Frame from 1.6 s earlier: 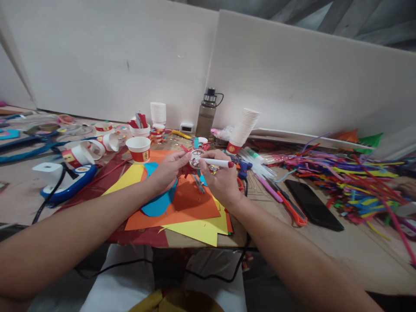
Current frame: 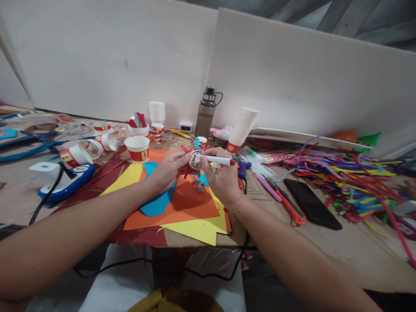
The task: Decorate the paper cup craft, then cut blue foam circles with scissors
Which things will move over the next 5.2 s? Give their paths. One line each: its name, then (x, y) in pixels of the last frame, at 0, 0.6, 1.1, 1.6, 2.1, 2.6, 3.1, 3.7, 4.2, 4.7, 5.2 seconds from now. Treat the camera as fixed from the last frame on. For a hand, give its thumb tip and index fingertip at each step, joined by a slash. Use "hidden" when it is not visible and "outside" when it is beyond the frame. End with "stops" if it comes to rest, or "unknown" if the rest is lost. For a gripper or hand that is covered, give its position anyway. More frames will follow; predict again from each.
round paper cup craft with red pattern and blue strips: (196, 159) (196, 159) (196, 160) (194, 150) (195, 150) (192, 150) (191, 149) (195, 155) stops
white marker with red end: (220, 160) (219, 160) (215, 163) (234, 151) (223, 154) (221, 154) (228, 152) (214, 160) stops
left hand: (194, 154)/(196, 160) (193, 154)/(196, 158) (196, 156)/(196, 161) (188, 147)/(193, 150) (188, 148)/(192, 150) (186, 146)/(189, 150) (186, 146)/(188, 149) (192, 151)/(194, 156) stops
right hand: (202, 157)/(202, 157) (201, 158)/(202, 158) (198, 160)/(198, 160) (221, 144)/(220, 144) (212, 147)/(210, 146) (212, 148)/(208, 146) (216, 146)/(214, 144) (201, 157)/(201, 158) stops

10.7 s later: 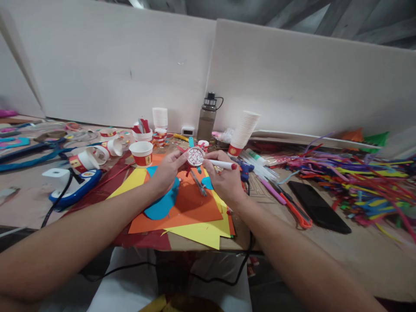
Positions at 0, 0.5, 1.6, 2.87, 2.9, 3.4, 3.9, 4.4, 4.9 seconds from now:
round paper cup craft with red pattern and blue strips: (196, 157) (197, 159) (194, 156) (194, 162) (194, 162) (195, 161) (195, 158) (183, 127) (203, 139)
white marker with red end: (221, 164) (217, 167) (226, 159) hidden hidden hidden hidden (207, 176) (207, 176)
left hand: (192, 153)/(193, 157) (194, 155)/(195, 159) (189, 151)/(190, 156) (191, 153)/(187, 153) (191, 154)/(187, 154) (199, 168)/(192, 154) (199, 165)/(194, 153) (186, 129)/(177, 122) (209, 142)/(202, 139)
right hand: (205, 160)/(204, 160) (202, 163)/(200, 163) (214, 153)/(211, 152) (201, 160)/(200, 166) (202, 159)/(201, 166) (202, 160)/(203, 166) (201, 160)/(199, 162) (216, 153)/(212, 153) (210, 162)/(207, 162)

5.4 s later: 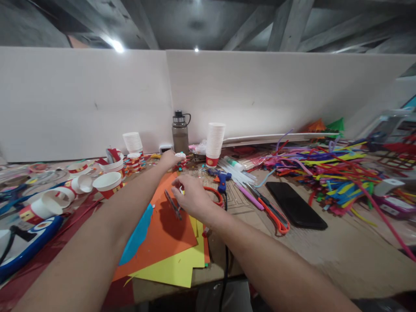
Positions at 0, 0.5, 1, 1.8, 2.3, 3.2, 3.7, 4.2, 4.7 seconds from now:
round paper cup craft with red pattern and blue strips: (180, 156) (180, 156) (180, 157) (180, 157) (183, 162) (184, 162) (185, 163) (184, 164) (176, 158)
right hand: (174, 188)/(174, 189) (173, 190)/(173, 190) (176, 186)/(175, 186) (196, 160)/(190, 162) (192, 161)/(189, 164) (189, 164)/(190, 166) (188, 169)/(191, 165) (191, 172)/(193, 165) (190, 172)/(193, 168)

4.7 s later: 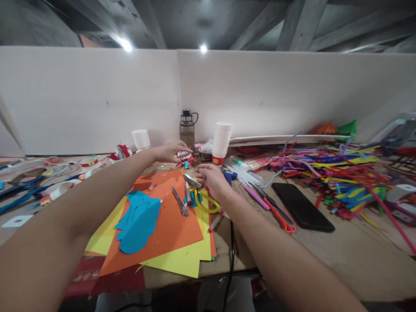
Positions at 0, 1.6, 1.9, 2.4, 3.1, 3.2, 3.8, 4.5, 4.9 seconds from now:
white marker with red end: (188, 194) (188, 194) (188, 194) (188, 194) (188, 194) (188, 194) (188, 194) (183, 190) (173, 200)
left hand: (182, 162)/(193, 153) (186, 159)/(194, 153) (185, 157)/(194, 151) (183, 144)/(188, 136) (161, 165)/(166, 164) (162, 167)/(167, 165) (166, 174)/(171, 173) (155, 164)/(159, 164) (161, 168)/(165, 168)
right hand: (197, 170)/(200, 166) (200, 166)/(201, 163) (200, 166)/(201, 164) (198, 168)/(195, 165) (204, 162)/(201, 161) (196, 168)/(195, 168) (189, 196)/(187, 196) (186, 193)/(187, 185) (180, 206)/(181, 203)

